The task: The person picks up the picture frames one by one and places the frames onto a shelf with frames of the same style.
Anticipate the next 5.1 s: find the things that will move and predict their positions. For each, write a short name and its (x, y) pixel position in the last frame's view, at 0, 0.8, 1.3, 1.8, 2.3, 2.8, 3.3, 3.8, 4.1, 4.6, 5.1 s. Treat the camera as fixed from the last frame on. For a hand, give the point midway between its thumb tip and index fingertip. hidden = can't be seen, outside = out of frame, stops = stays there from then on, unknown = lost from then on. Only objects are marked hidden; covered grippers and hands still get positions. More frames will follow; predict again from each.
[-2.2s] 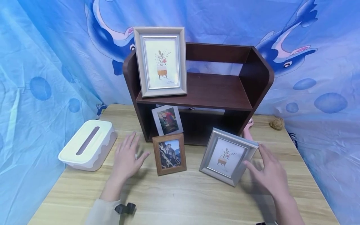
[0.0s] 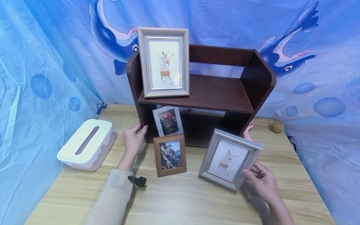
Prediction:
large silver-gray picture frame with plant print: (230, 159) (244, 144) (248, 130) (250, 98) (242, 71) (234, 59) (233, 55) (229, 62) (228, 65) stops
right hand: (243, 167) (262, 154) (272, 137) (273, 106) (266, 75) (255, 62) (249, 58) (244, 62) (244, 63) (244, 64) (251, 62)

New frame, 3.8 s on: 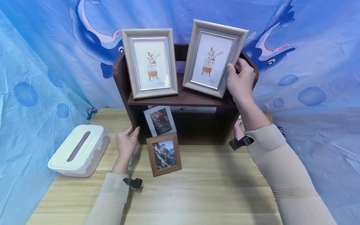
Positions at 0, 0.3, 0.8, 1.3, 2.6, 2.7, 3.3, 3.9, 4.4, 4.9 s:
left hand: (132, 125) (132, 125) (132, 125) (132, 125) (132, 125) (132, 125) (132, 125) (129, 129) (133, 137) (138, 143)
right hand: (228, 58) (228, 60) (228, 60) (235, 58) (230, 112) (231, 115) (237, 121) (232, 122) (227, 123) (226, 125)

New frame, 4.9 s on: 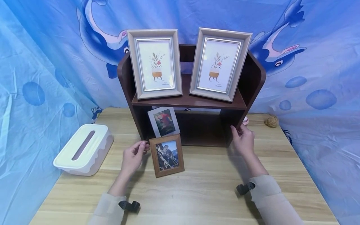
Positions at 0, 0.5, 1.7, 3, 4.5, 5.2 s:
small brown wooden picture frame: (167, 156) (167, 156) (170, 156) (189, 143) (203, 124) (205, 124)
left hand: (141, 144) (144, 147) (157, 161) (176, 144) (190, 123) (193, 122)

